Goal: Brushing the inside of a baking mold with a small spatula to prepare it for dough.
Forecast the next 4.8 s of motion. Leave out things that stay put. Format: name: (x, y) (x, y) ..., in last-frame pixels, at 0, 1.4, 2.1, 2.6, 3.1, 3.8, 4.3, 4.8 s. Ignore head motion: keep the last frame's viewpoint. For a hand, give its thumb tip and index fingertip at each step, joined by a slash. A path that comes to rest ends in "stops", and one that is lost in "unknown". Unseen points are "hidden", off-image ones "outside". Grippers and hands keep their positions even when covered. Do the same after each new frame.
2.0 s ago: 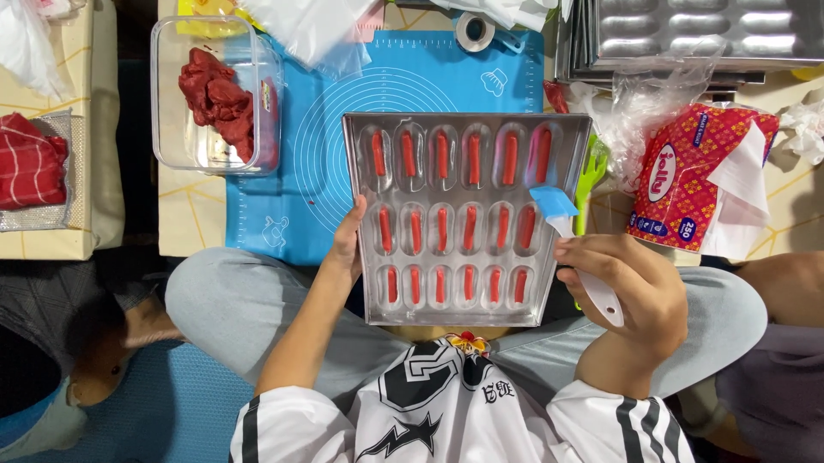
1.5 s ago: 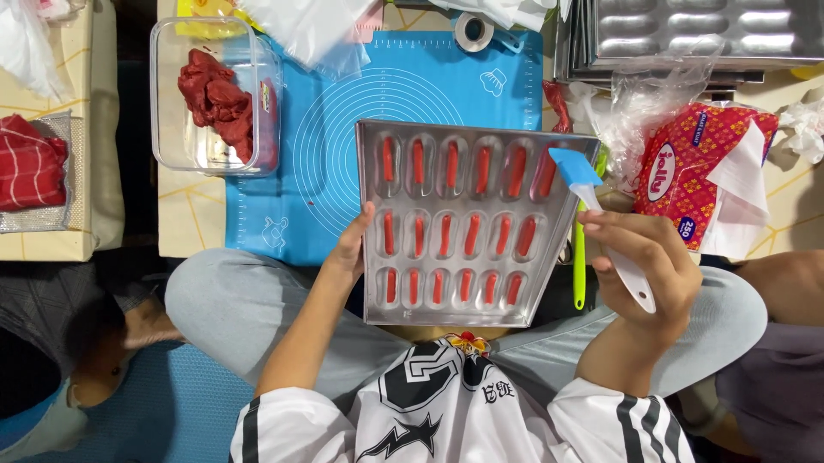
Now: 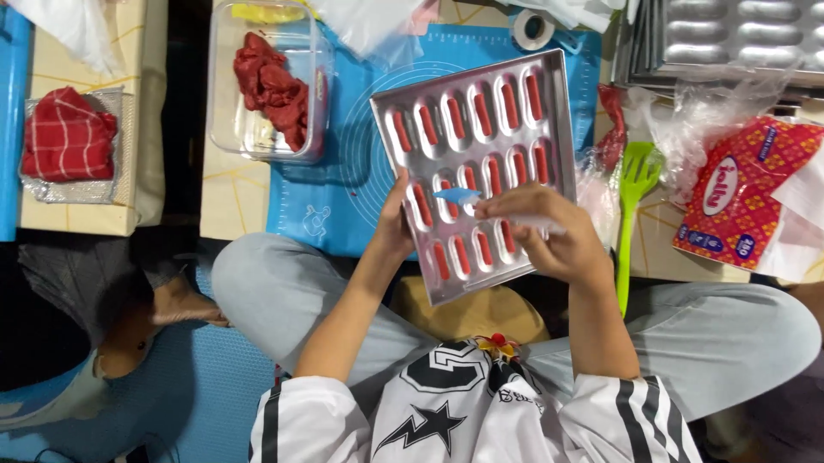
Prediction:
metal baking mold with red dough strips: (479, 177) (492, 171) (486, 163) (483, 161) (483, 164) stops
small spatula with blue head and white handle: (502, 210) (461, 169) (476, 250) (463, 266) (462, 265) (458, 264) stops
right hand: (510, 230)/(486, 210) (475, 169)/(457, 167) (475, 268)/(467, 250) (456, 302)/(452, 277) (456, 295)/(449, 277) (454, 286)/(440, 275) (452, 296)/(440, 282) (448, 293)/(439, 277)

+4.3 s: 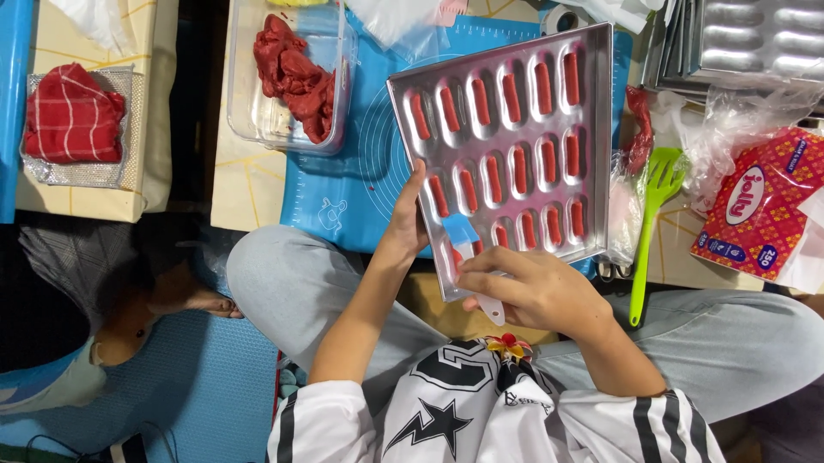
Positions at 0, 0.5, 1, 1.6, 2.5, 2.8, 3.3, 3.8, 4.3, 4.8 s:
metal baking mold with red dough strips: (507, 165) (509, 168) (508, 171) (511, 172) (517, 180) (514, 178) (513, 181) (511, 157) (508, 136) (513, 138)
small spatula with blue head and white handle: (475, 269) (474, 268) (478, 265) (500, 262) (545, 230) (526, 217) (519, 211) (541, 253) (505, 259) (514, 251)
left hand: (416, 161)/(451, 159) (422, 159)/(454, 167) (422, 160)/(454, 167) (418, 166)/(454, 170) (416, 164)/(451, 179) (415, 164)/(448, 182) (418, 163)/(451, 182) (414, 127)/(441, 140) (405, 131)/(433, 118) (405, 125)/(438, 122)
right hand: (471, 296)/(461, 282) (468, 294)/(460, 277) (470, 286)/(458, 269) (487, 287)/(482, 272) (538, 252)/(536, 226) (529, 234)/(518, 211) (522, 235)/(511, 214) (537, 301)/(527, 262) (487, 299)/(492, 267) (500, 285)/(489, 253)

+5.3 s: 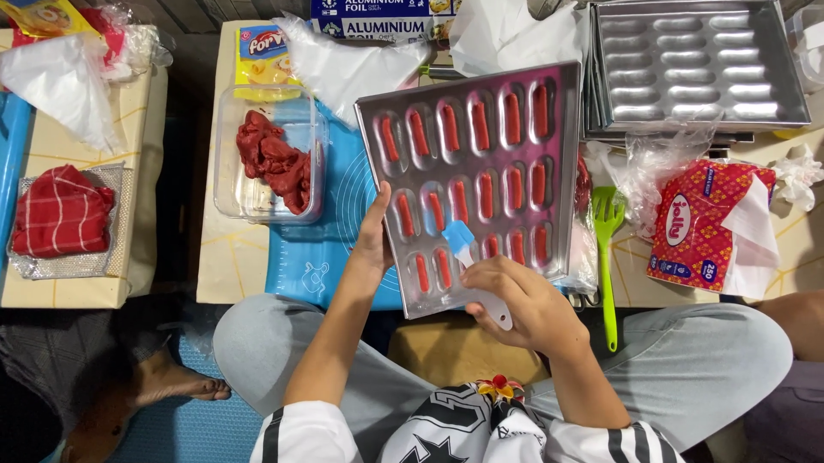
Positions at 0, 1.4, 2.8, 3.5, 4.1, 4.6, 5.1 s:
metal baking mold with red dough strips: (474, 193) (472, 193) (474, 198) (480, 209) stops
small spatula with blue head and white handle: (478, 275) (473, 282) (493, 279) (524, 229) (539, 221) (531, 225) (511, 222)
left hand: (379, 185)/(407, 183) (380, 187)/(406, 185) (383, 185)/(409, 183) (388, 188)/(417, 200) (390, 186)/(421, 199) stops
right hand: (475, 302)/(463, 281) (481, 293)/(460, 281) (494, 289)/(481, 281) (533, 248)/(517, 231) (559, 226)/(534, 215) (533, 237)/(520, 220) (512, 240)/(505, 213)

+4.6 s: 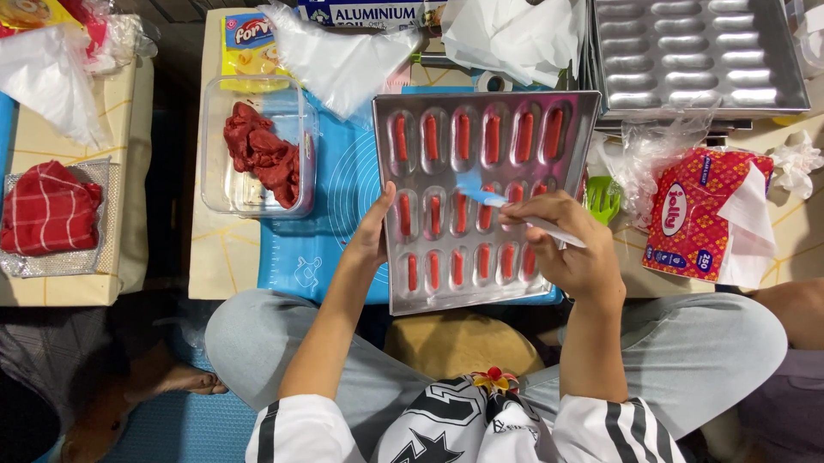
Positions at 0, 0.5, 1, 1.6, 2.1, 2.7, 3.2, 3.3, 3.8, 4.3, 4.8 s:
metal baking mold with red dough strips: (476, 205) (476, 207) (467, 189) (466, 187) (471, 195) (469, 190) (469, 193) (471, 194) (470, 199) stops
small spatula with blue head and white handle: (525, 219) (504, 216) (516, 274) (491, 280) (496, 260) (514, 277) (533, 256) (527, 256) (529, 249) (510, 272) (538, 250)
left hand: (385, 182)/(413, 196) (386, 176)/(417, 196) (369, 179)/(398, 182) (367, 176)/(395, 173) (377, 183)/(406, 183) (367, 179)/(394, 176) (368, 181)/(396, 177) (368, 182)/(396, 178) (370, 182)/(400, 182) stops
right hand: (528, 231)/(514, 213) (505, 234)/(499, 206) (519, 299)/(506, 278) (485, 307)/(473, 287) (496, 264)/(478, 255) (509, 293)/(502, 286) (541, 264)/(526, 260) (536, 261)/(521, 257) (538, 254)/(525, 247) (515, 275)/(501, 265) (543, 293)/(524, 258)

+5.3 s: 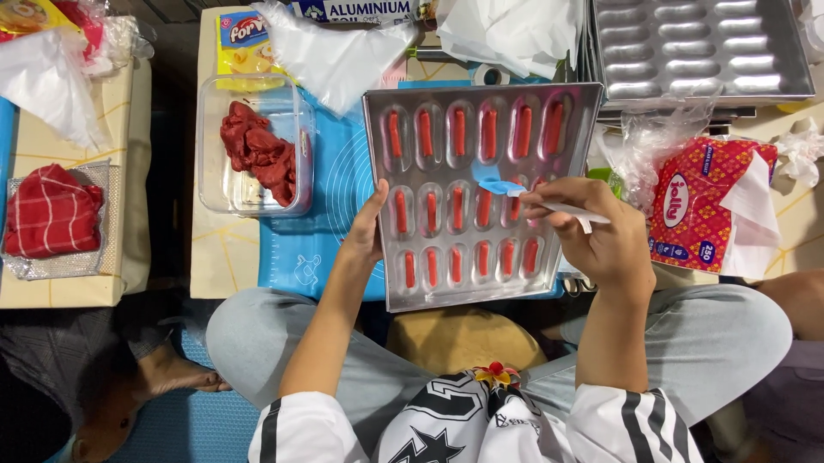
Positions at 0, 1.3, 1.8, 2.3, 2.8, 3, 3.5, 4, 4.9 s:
metal baking mold with red dough strips: (474, 199) (462, 181) (462, 181) (463, 184) (464, 181) (462, 180) (458, 177) (459, 177) (466, 194)
small spatula with blue head and white handle: (543, 202) (515, 268) (514, 269) (514, 262) (545, 268) (552, 266) (549, 265) (549, 266) (555, 240)
left hand: (377, 180)/(408, 189) (360, 179)/(384, 169) (358, 178)/(384, 167) (363, 176)/(391, 171) (356, 173)/(386, 162) (355, 173)/(384, 163) (353, 174)/(380, 162) (352, 176)/(380, 164) (364, 179)/(394, 177)
right hand: (550, 223)/(538, 191) (511, 306)/(500, 273) (509, 303)/(499, 273) (513, 291)/(498, 266) (543, 305)/(527, 274) (547, 304)/(535, 271) (544, 303)/(534, 274) (542, 299)/(533, 273) (551, 273)/(542, 247)

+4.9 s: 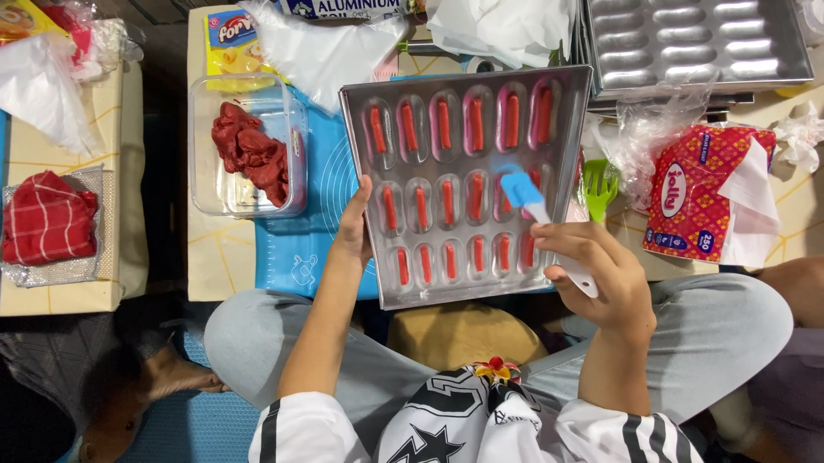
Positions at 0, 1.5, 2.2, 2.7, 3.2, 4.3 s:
metal baking mold with red dough strips: (463, 190) (448, 167) (432, 153) (448, 151) (482, 127) (450, 102)
small spatula with blue head and white handle: (551, 234) (577, 253) (662, 222) (619, 204) (633, 213) (590, 256)
left hand: (360, 178)/(391, 175) (339, 172)/(366, 159) (327, 166)/(349, 143) (336, 161)/(372, 148) (398, 194)/(416, 169) (395, 184)/(400, 160)
right hand: (547, 268)/(538, 242) (562, 286)/(569, 259) (675, 268)/(658, 244) (595, 200)/(606, 217) (614, 205)/(627, 217) (665, 274)/(650, 259)

